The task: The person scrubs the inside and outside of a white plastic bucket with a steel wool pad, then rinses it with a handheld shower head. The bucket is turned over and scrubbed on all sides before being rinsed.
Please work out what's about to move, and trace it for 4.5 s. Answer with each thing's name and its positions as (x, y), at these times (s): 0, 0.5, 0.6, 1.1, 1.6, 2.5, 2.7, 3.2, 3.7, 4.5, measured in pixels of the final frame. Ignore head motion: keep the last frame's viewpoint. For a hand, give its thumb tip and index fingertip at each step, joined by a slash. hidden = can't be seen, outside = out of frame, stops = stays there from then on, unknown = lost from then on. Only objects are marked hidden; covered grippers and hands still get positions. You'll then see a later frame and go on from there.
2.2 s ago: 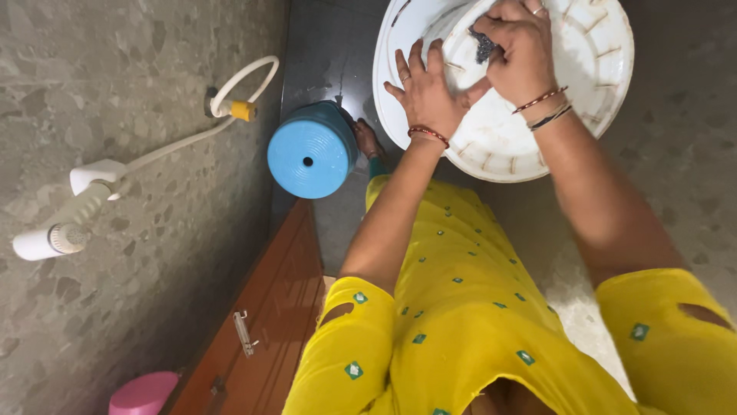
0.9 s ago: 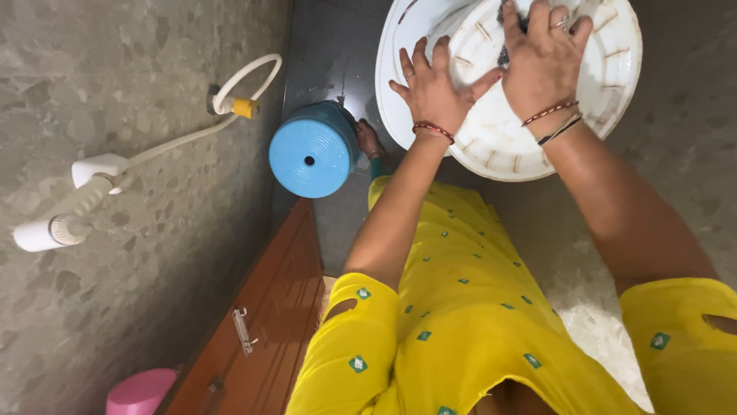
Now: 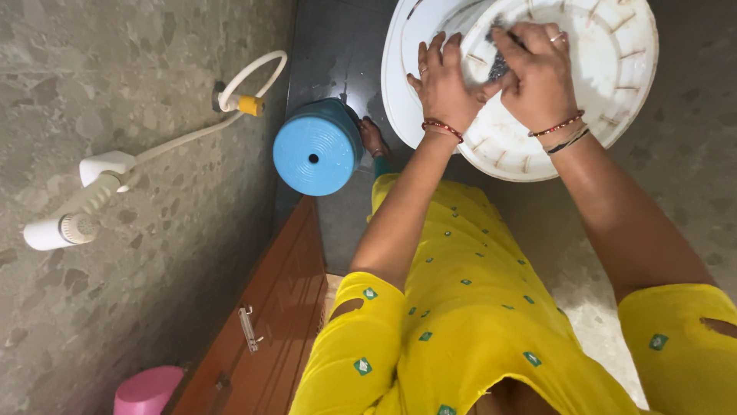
white plastic bucket: (550, 78) (555, 74) (555, 74) (552, 81) (552, 78) (551, 79) (551, 76) (553, 78) (557, 80) (566, 89)
steel wool pad: (500, 58) (496, 60) (498, 56) (499, 80) (518, 72) (480, 100) (479, 70) (487, 91) (500, 80) (486, 104)
left hand: (500, 83)/(453, 34) (485, 89)/(457, 35) (486, 88)/(458, 35) (483, 92)/(459, 37) (496, 76)/(458, 30) (487, 119)/(445, 62) (491, 121)/(443, 64) (493, 121)/(447, 63) (496, 117)/(448, 64) (487, 145)/(455, 76)
right hand: (500, 75)/(492, 36) (491, 80)/(503, 41) (493, 82)/(506, 50) (505, 80)/(481, 59) (513, 85)/(504, 53) (491, 109)/(475, 79) (494, 92)/(486, 54) (493, 113)/(476, 79) (506, 97)/(494, 66) (487, 113)/(490, 90)

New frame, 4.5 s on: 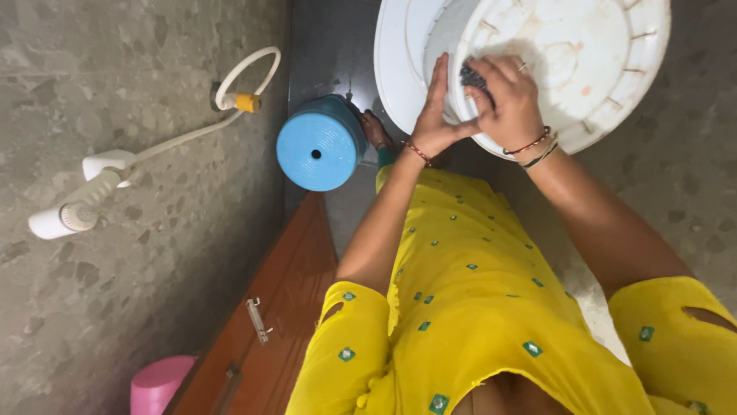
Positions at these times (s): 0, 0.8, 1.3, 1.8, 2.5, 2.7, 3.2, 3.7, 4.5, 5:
steel wool pad: (473, 78) (470, 79) (466, 76) (498, 79) (487, 105) (476, 99) (489, 99) (510, 105) (480, 82) (510, 42)
left hand: (480, 121)/(442, 54) (473, 120)/(437, 54) (468, 116)/(434, 60) (470, 117)/(434, 55) (465, 126)/(438, 55) (465, 126)/(437, 56) (467, 117)/(435, 54) (462, 95)/(435, 44) (451, 50)/(441, 21) (457, 49)/(446, 20)
right hand: (475, 87)/(475, 63) (468, 100)/(466, 76) (457, 96)/(480, 59) (492, 100)/(496, 74) (482, 119)/(467, 100) (478, 118)/(469, 87) (494, 120)/(475, 100) (508, 118)/(494, 99) (479, 94)/(468, 90) (500, 56)/(497, 47)

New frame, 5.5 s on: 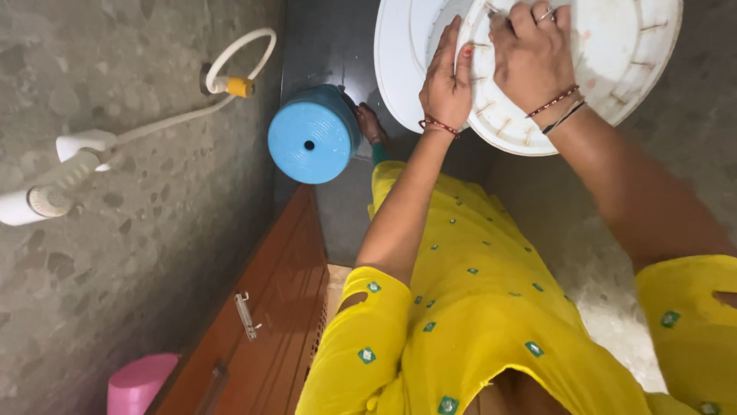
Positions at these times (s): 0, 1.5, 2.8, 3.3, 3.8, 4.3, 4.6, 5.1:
white plastic bucket: (565, 51) (557, 52) (559, 50) (558, 54) (559, 55) (555, 50) (546, 46) (550, 43)
steel wool pad: (499, 21) (600, 22) (498, 108) (498, 117) (501, 122) (530, 118) (489, 102) (483, 105)
left hand: (467, 48)/(455, 17) (461, 48)/(450, 20) (461, 48)/(450, 17) (462, 47)/(451, 17) (465, 45)/(452, 14) (465, 17)/(453, 32) (461, 10)/(452, 21) (460, 11)/(455, 31)
right hand: (505, 41)/(500, 30) (597, 16)/(602, 1) (506, 120)/(494, 108) (509, 130)/(495, 117) (513, 135)/(498, 130) (521, 126)/(513, 116) (487, 116)/(483, 104) (488, 119)/(470, 111)

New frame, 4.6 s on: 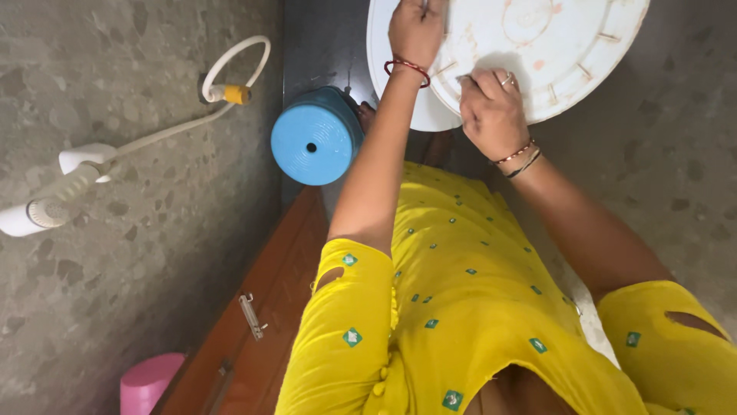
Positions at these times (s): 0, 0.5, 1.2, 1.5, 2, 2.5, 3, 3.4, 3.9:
white plastic bucket: (529, 25) (533, 23) (541, 28) (550, 27) (553, 23) (549, 24) (556, 29) (542, 34) (538, 45)
steel wool pad: (469, 81) (463, 83) (501, 47) (473, 54) (475, 61) (489, 69) (451, 66) (530, 30) (513, 90)
left hand: outside/(434, 4) outside/(438, 13) (451, 6)/(448, 8) outside/(457, 4) outside/(461, 2) outside/(459, 4) outside/(455, 6) outside/(447, 12) (450, 3)/(444, 15)
right hand: (467, 95)/(462, 82) (468, 99)/(450, 90) (519, 68)/(499, 61) (482, 70)/(461, 66) (482, 70)/(480, 65) (482, 88)/(486, 52) (467, 88)/(452, 67) (527, 66)/(521, 55) (521, 104)/(511, 90)

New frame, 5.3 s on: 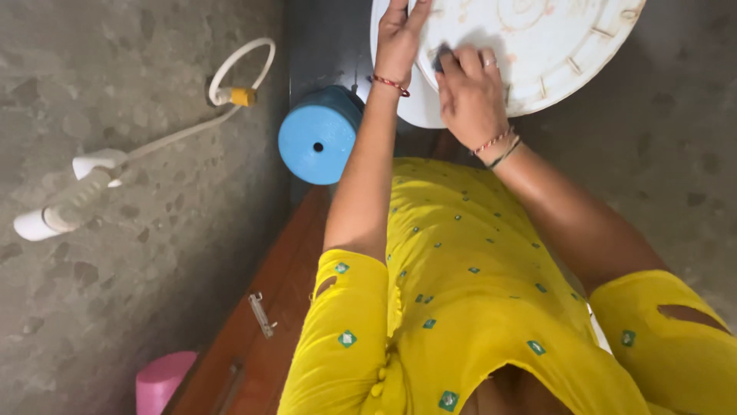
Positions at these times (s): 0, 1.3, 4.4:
white plastic bucket: (522, 18) (534, 27) (510, 55)
steel wool pad: (443, 58) (456, 79) (512, 112)
left hand: outside (443, 5)/(437, 25) (412, 26)/(408, 31)
right hand: (446, 78)/(446, 57) (463, 90)/(459, 90) (503, 133)/(501, 119)

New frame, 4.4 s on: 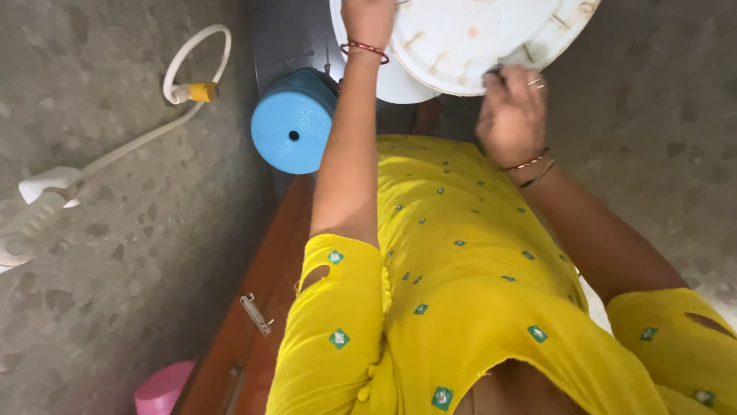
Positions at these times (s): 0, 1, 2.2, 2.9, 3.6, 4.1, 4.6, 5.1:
white plastic bucket: (489, 12) (488, 10) (492, 7) (492, 1) outside outside outside outside
steel wool pad: (496, 73) (529, 54) (489, 71) (479, 92) (547, 12) (532, 25) (542, 8) outside
left hand: outside outside outside outside (465, 70)/outside (468, 82)/outside stops
right hand: (488, 96)/(485, 81) (527, 90)/(521, 69) (481, 77)/(480, 65) (473, 90)/(474, 81) (542, 5)/outside (527, 36)/(522, 25) outside outside

